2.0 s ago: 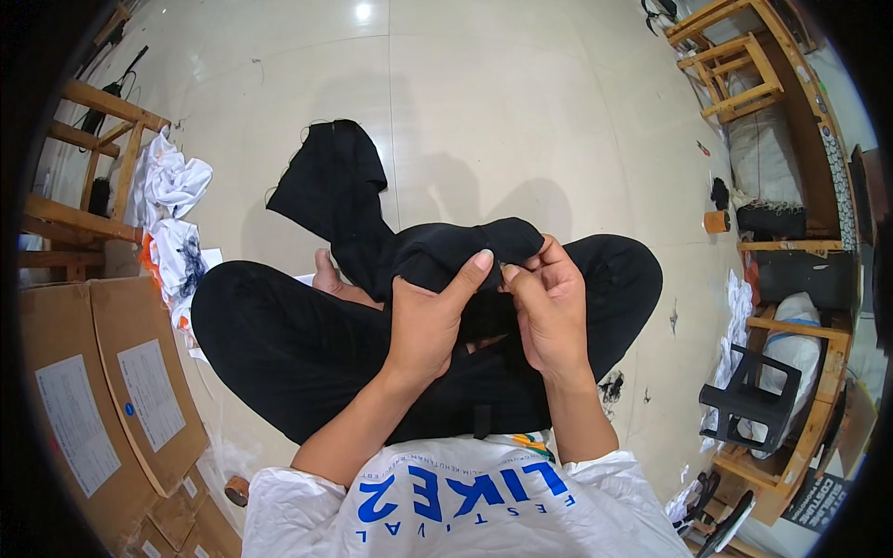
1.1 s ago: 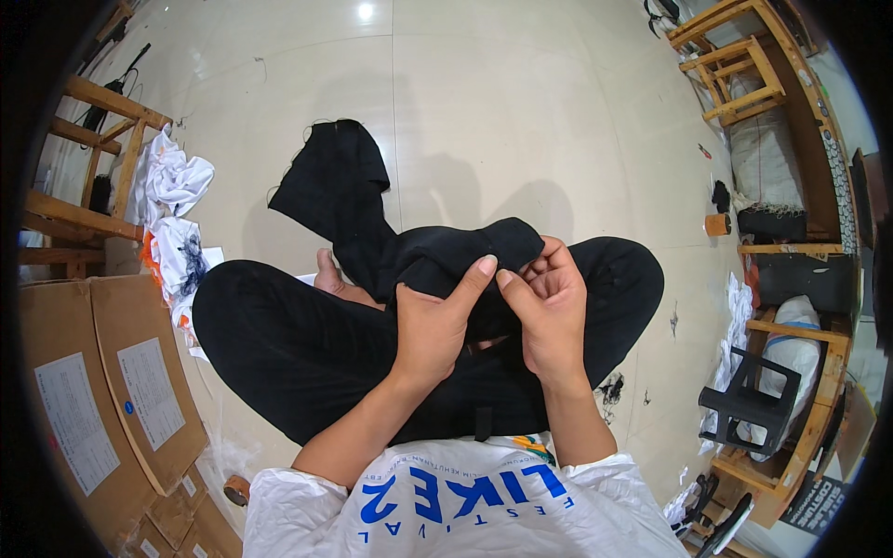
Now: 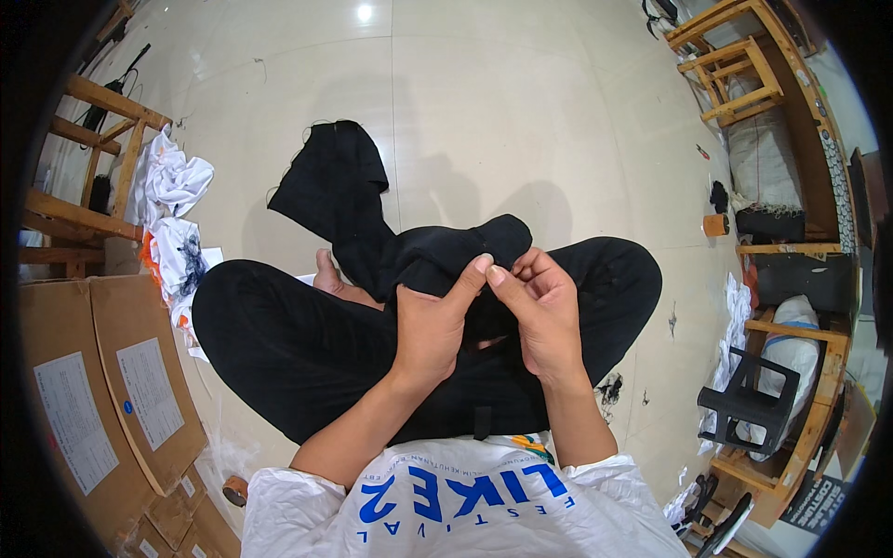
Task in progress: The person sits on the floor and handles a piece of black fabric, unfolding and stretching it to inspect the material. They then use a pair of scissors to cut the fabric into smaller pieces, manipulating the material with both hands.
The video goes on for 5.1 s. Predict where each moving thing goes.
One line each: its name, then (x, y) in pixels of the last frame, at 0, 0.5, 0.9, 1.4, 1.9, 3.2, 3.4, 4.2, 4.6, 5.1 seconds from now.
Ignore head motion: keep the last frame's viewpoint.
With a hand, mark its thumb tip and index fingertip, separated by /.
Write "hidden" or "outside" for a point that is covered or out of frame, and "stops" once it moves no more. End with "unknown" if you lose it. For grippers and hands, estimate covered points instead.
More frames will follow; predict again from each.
right hand: (498, 272)/(504, 262) (511, 263)/(506, 266) (500, 278)/(492, 278) (519, 266)/(507, 272) (513, 259)/(506, 265) (501, 271)/(487, 255) (493, 276)/(483, 255) (496, 273)/(490, 257) (501, 274)/(490, 262) (495, 287)/(495, 288)

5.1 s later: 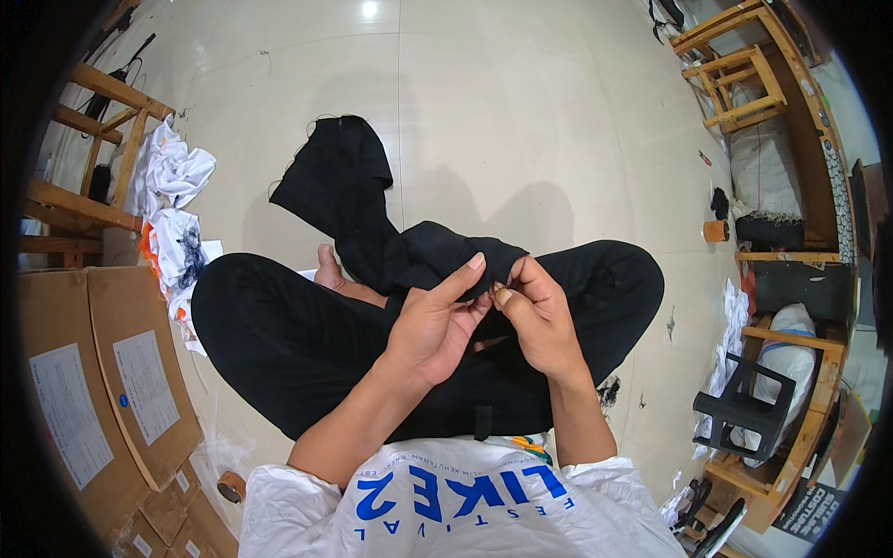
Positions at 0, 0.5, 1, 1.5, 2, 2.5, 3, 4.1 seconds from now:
left hand: (477, 259)/(483, 261) (463, 249)/(467, 241) (461, 243)/(468, 248) (452, 238)/(455, 242) (457, 242)/(456, 243) (473, 251)/(469, 251) (472, 248)/(467, 240) (461, 245)/(461, 246)
right hand: (498, 287)/(498, 288) (503, 296)/(501, 291) (509, 281)/(512, 274) (503, 280)/(504, 269) (473, 293)/(478, 295) (509, 283)/(512, 286) (494, 287)/(506, 271) (496, 273)/(494, 281)

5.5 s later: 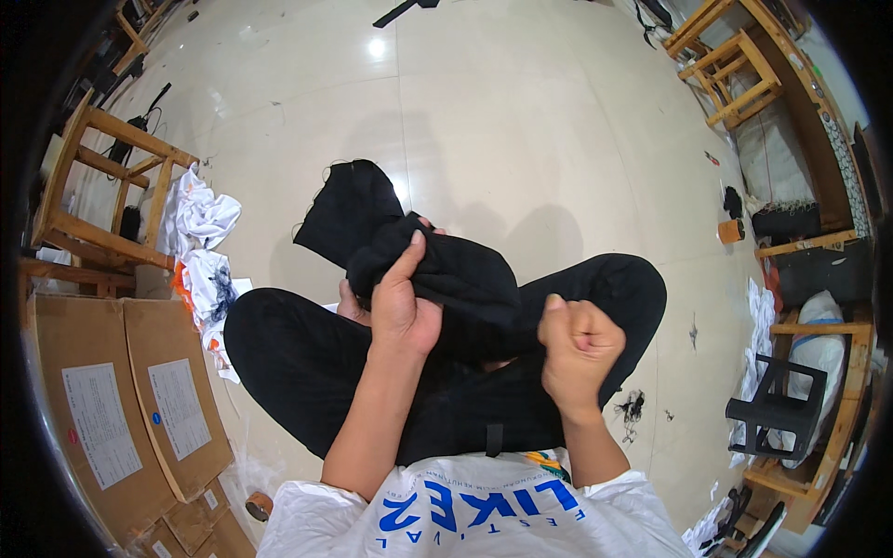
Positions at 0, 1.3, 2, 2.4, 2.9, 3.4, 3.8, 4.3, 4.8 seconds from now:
large black fabric piece: (391, 244) (485, 166) (562, 176) (485, 217) (536, 242) (459, 182) (592, 176) (746, 38) (555, 76)
left hand: (415, 236)/(417, 223) (484, 202)/(464, 142) (458, 286)/(484, 222) (351, 228)/(320, 232) (319, 388)/(277, 331) (195, 253)/(158, 234) (190, 354)/(198, 289) (388, 256)/(413, 193) (266, 116)/(253, 104)

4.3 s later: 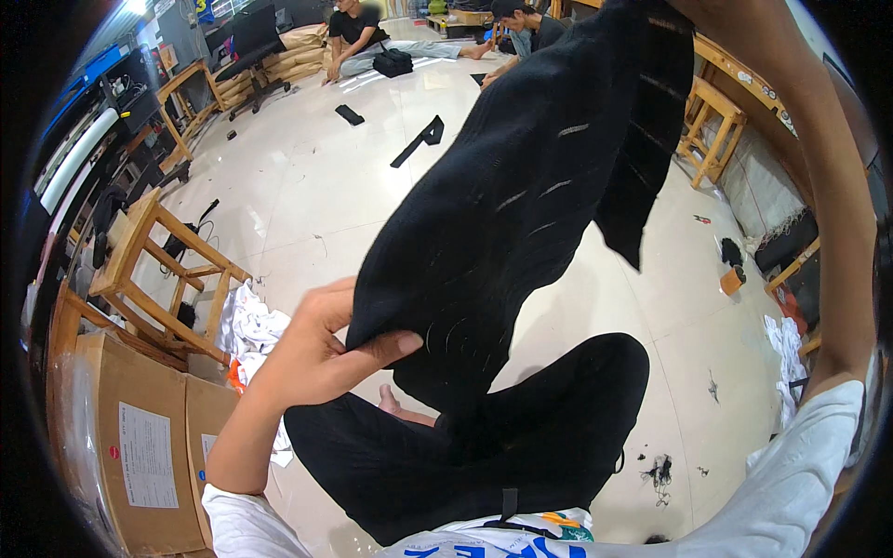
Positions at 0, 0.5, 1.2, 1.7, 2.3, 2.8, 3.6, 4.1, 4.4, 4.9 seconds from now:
large black fabric piece: (509, 202) (479, 240) (466, 245) (488, 242) (495, 249) (460, 252) (247, 350) (289, 350) (323, 350) (380, 348)
narrow black fabric strip: hidden hidden hidden hidden hidden hidden (191, 255) (254, 265) (305, 273) (390, 285)
left hand: (405, 340)/(416, 307) (330, 261)/(320, 251) (290, 313)/(271, 319) (268, 286)/(280, 299) (278, 324)/(262, 308) (201, 327)/(212, 308) (138, 180)/(137, 171) unknown
right hand: outside (591, 50)/(666, 45) (657, 46)/(673, 61) (688, 15)/(706, 22) (726, 26)/(720, 12) (752, 63)/(772, 86) (757, 459)/(754, 470) (689, 469)/(681, 470) (677, 461)/(672, 462) (687, 482)/(676, 480)

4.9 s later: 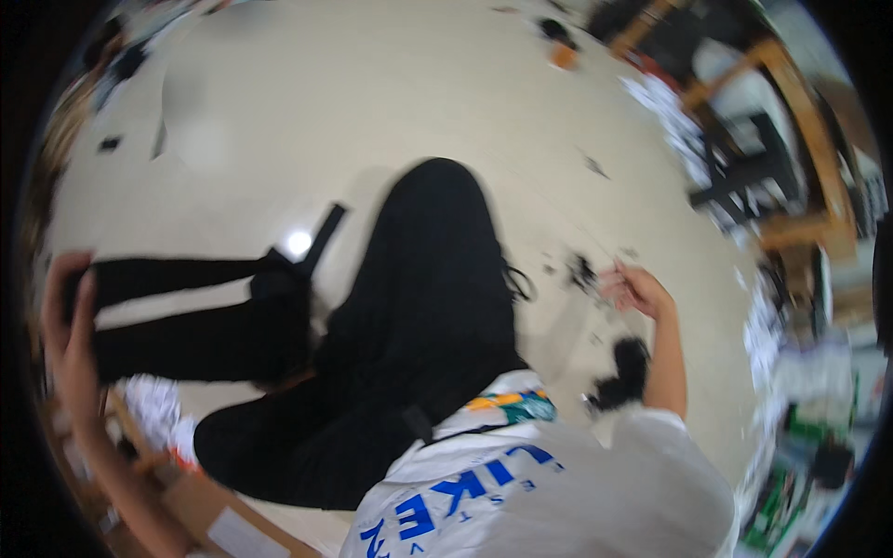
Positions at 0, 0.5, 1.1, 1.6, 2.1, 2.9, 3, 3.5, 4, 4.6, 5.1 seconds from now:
large black fabric piece: (223, 342) (282, 320) (282, 320) (282, 320) (282, 296) (164, 299) (157, 313) (176, 375) (215, 315) (244, 325) (251, 339)
narrow black fabric strip: (202, 271) (232, 259) (292, 262) (126, 70) (152, 124) stops
small tangle of black threads: (580, 272) (580, 272) (580, 272) (580, 272) (580, 272) (580, 272) (580, 272) (580, 272) (580, 272) (580, 272) (607, 244)
left hand: (87, 280)/(85, 258) (99, 292)/(95, 273) (191, 224)/(200, 217) unknown
right hand: (617, 275)/(604, 277) (561, 223)/(557, 220) (562, 243)/(561, 244) (579, 253)/(579, 256) (624, 264)/(607, 265) (601, 265)/(603, 247) (587, 220)/(590, 212) (211, 287)/(212, 267) (476, 129)/(478, 154) (623, 301)/(631, 300) (611, 240)/(612, 238)

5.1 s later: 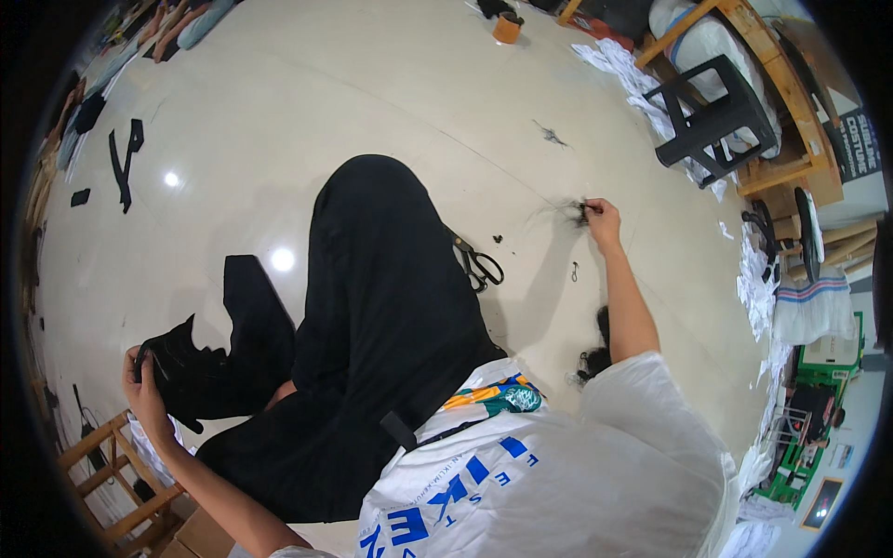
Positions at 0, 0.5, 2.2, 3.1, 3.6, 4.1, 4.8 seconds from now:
large black fabric piece: (230, 363) (227, 359) (215, 363) (192, 365) (181, 387) (147, 375) (148, 396)
small tangle of black threads: (576, 213) (568, 150) hidden hidden hidden hidden hidden
left hand: (147, 351)/(151, 354) (137, 340)/(142, 342) (154, 351)/(155, 352) (124, 353)/(142, 346) (128, 359)/(146, 355) (139, 359)/(153, 356) (132, 363)/(143, 364)
right hand: (581, 209)/(582, 206) (563, 156)/(569, 149) (632, 307)/(616, 305) (665, 205)/(665, 198) (237, 314)/(206, 263) (122, 301)/(138, 323) (135, 352)/(144, 350)

